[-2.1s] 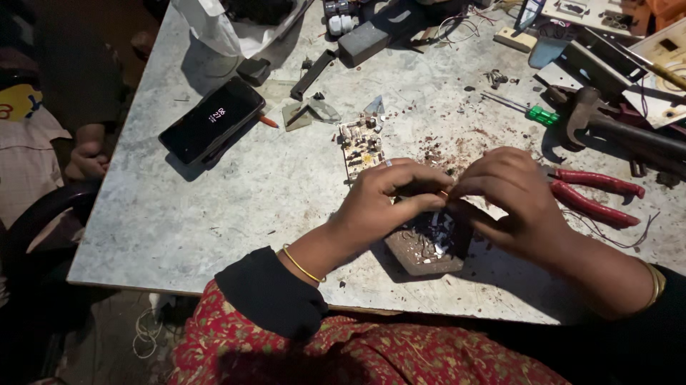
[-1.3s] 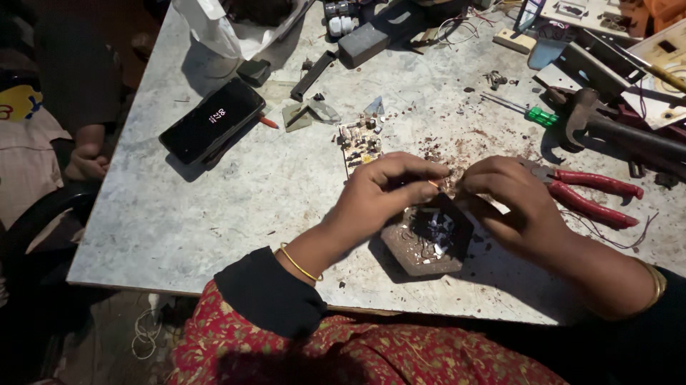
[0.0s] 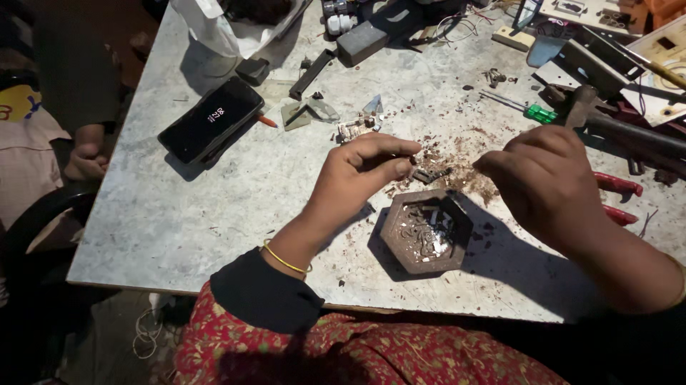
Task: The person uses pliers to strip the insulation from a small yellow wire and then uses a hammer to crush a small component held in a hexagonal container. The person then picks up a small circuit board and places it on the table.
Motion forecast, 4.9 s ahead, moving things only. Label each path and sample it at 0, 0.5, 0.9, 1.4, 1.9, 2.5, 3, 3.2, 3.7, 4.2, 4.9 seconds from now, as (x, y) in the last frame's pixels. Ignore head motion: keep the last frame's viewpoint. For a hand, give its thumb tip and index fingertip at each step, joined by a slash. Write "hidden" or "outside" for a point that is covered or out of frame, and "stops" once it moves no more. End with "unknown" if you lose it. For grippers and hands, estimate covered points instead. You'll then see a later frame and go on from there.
small dark coil bobbin: (413, 160) (395, 142) (405, 147) (438, 174) (424, 167) (379, 131) (394, 136) (400, 146) (398, 142) (384, 135) (358, 118)
thin copper wire: (445, 163) (458, 135) (455, 129) (443, 174) (440, 176) (431, 152) (438, 139) (435, 145) (451, 159) (440, 140) (430, 134)
left hand: (407, 165)/(417, 148) (386, 147)/(395, 134) (400, 153)/(407, 139) (428, 178)/(434, 167) (414, 167)/(422, 158) (373, 134)/(376, 123) (391, 144)/(396, 127) (399, 155)/(402, 140) (394, 147)/(397, 136) (377, 141)/(382, 129) (353, 117)/(358, 104)
right hand: (490, 171)/(486, 165) (534, 129)/(531, 129) (519, 133)/(509, 118) (467, 196)/(456, 175) (471, 196)/(459, 180) (492, 180)/(489, 167) (497, 163)/(487, 142) (489, 186)/(469, 142) (481, 176)/(474, 163) (499, 161)/(500, 145) (502, 163)/(503, 147)

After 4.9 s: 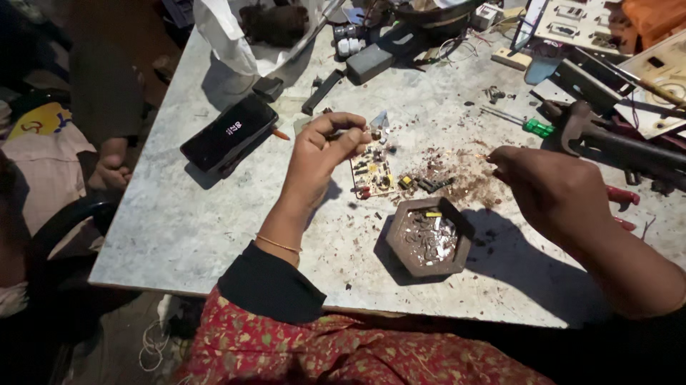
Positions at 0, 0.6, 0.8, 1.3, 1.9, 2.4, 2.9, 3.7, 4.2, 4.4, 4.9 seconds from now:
small dark coil bobbin: (363, 132) (395, 154) (388, 146) (393, 155) (385, 141) (368, 127) (391, 143) (387, 143) (367, 131) (371, 142) (386, 147)
thin copper wire: (431, 147) (438, 157) (434, 156) (449, 153) (441, 147) (434, 138) (449, 139) (451, 140) (459, 124) (457, 135) (447, 149)
left hand: (359, 130)/(364, 119) (393, 163)/(395, 145) (391, 159)/(396, 138) (391, 160)/(406, 145) (380, 148)/(390, 131) (360, 135)/(365, 120) (385, 145)/(387, 122) (390, 152)/(390, 132) (363, 134)/(365, 123) (375, 150)/(369, 107) (383, 151)/(385, 138)
right hand: (499, 174)/(499, 159) (489, 177)/(485, 163) (489, 181)/(480, 166) (505, 163)/(495, 151) (506, 163)/(499, 153) (510, 158)/(502, 144) (511, 145)/(507, 137) (521, 150)/(520, 143) (562, 126)/(560, 118) (533, 145)/(524, 137) (514, 163)/(508, 150)

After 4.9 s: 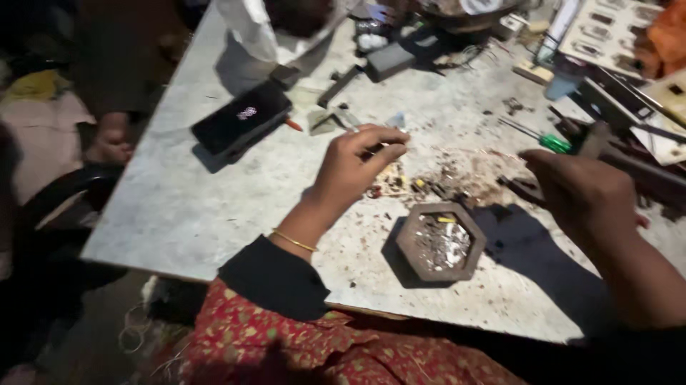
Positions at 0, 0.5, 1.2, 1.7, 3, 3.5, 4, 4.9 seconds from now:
thin copper wire: (466, 150) (461, 150) (478, 148) (488, 166) (460, 183) (457, 187) (470, 182) (460, 168)
left hand: (402, 147)/(404, 134) (384, 147)/(392, 137) (419, 166)/(425, 148) (423, 187)/(428, 196) (452, 196)/(475, 189) (439, 197)/(465, 171) (461, 196)/(477, 199) (446, 179)/(463, 157)
right hand: (531, 169)/(527, 155) (540, 166)/(539, 157) (541, 165)/(533, 150) (569, 151)/(562, 133) (487, 204)/(469, 174) (467, 226)/(456, 200) (486, 192)/(475, 158) (468, 203)/(464, 168)

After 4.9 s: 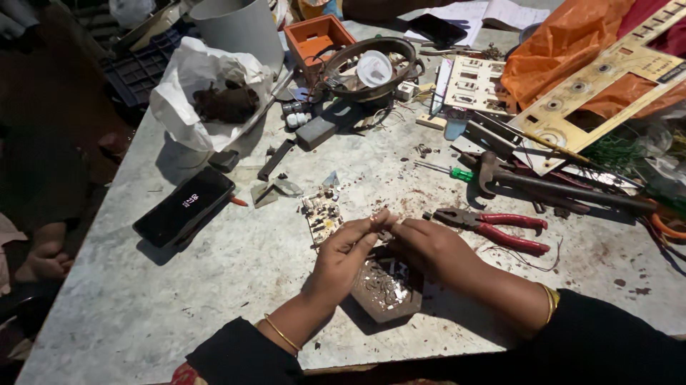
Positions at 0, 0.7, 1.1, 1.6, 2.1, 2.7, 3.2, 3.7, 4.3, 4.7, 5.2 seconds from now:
thin copper wire: (386, 226) (396, 229) (382, 230) (386, 240) (381, 234) (390, 249) (390, 243) (379, 233) (385, 243) (392, 246) (384, 240)
left hand: (374, 238)/(385, 217) (377, 250)/(390, 236) (373, 245)/(389, 245) (379, 253)/(385, 246) (381, 254)/(382, 245) (383, 258)/(382, 247) (385, 264)/(384, 255) (379, 256)/(372, 226) (380, 258)/(384, 234) (379, 252)/(385, 245) (380, 261)/(383, 234)
right hand: (401, 255)/(390, 225) (413, 227)/(407, 214) (402, 241)/(391, 215) (404, 253)/(393, 230) (402, 256)/(388, 232) (401, 259)/(395, 240) (401, 262)/(395, 244) (399, 261)/(384, 233) (403, 262)/(391, 244) (399, 259)/(398, 242) (406, 255)/(391, 240)

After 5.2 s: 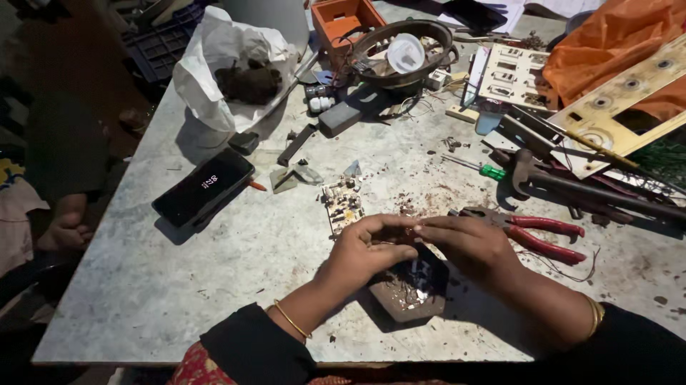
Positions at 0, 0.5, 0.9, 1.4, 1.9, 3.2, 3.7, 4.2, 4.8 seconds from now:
thin copper wire: (414, 231) (413, 232) (426, 243) (423, 234) (416, 231) (435, 237) (423, 234) stops
left hand: (409, 252)/(414, 225) (405, 239)/(411, 235) (416, 246)/(417, 241) (410, 243)/(416, 232) (407, 230)/(406, 229) (422, 244)/(426, 236) (412, 245)/(419, 232) (428, 259)/(432, 212) (419, 255)/(426, 232)
right hand: (436, 247)/(422, 231) (441, 257)/(417, 226) (439, 258)/(431, 239) (442, 256)/(432, 231) (442, 258)/(425, 233) (445, 240)/(441, 222) (429, 247)/(421, 234) (436, 239)/(428, 230) (436, 234)/(425, 222)

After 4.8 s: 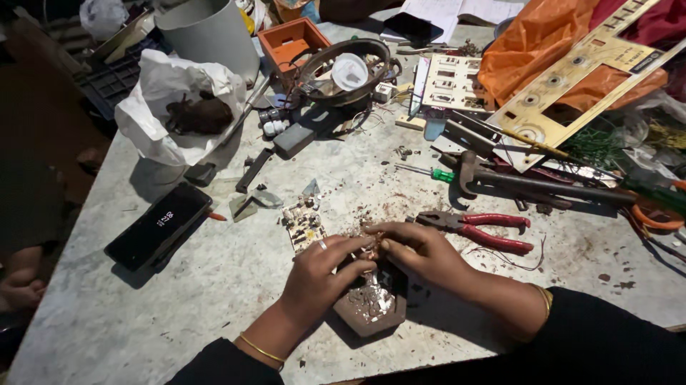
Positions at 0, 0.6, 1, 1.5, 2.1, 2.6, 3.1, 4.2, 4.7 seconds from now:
thin copper wire: (374, 247) (380, 265) (376, 264) (376, 259) (375, 256) (381, 242) hidden hidden hidden
left hand: (367, 272)/(369, 249) (382, 285)/(384, 248) (381, 284)/(382, 240) (366, 276)/(362, 248) (374, 274)/(367, 255) (366, 261)/(360, 247) (354, 249)/(352, 235) (343, 251)/(342, 239) (328, 230)/(337, 214)
right hand: (386, 248)/(376, 237) (388, 257)/(378, 246) (386, 254)/(379, 245) (380, 276)/(366, 238) (378, 271)/(366, 242) (396, 251)/(389, 239) (668, 107)/(683, 92) (528, 143)/(521, 131) (484, 131)/(434, 116)

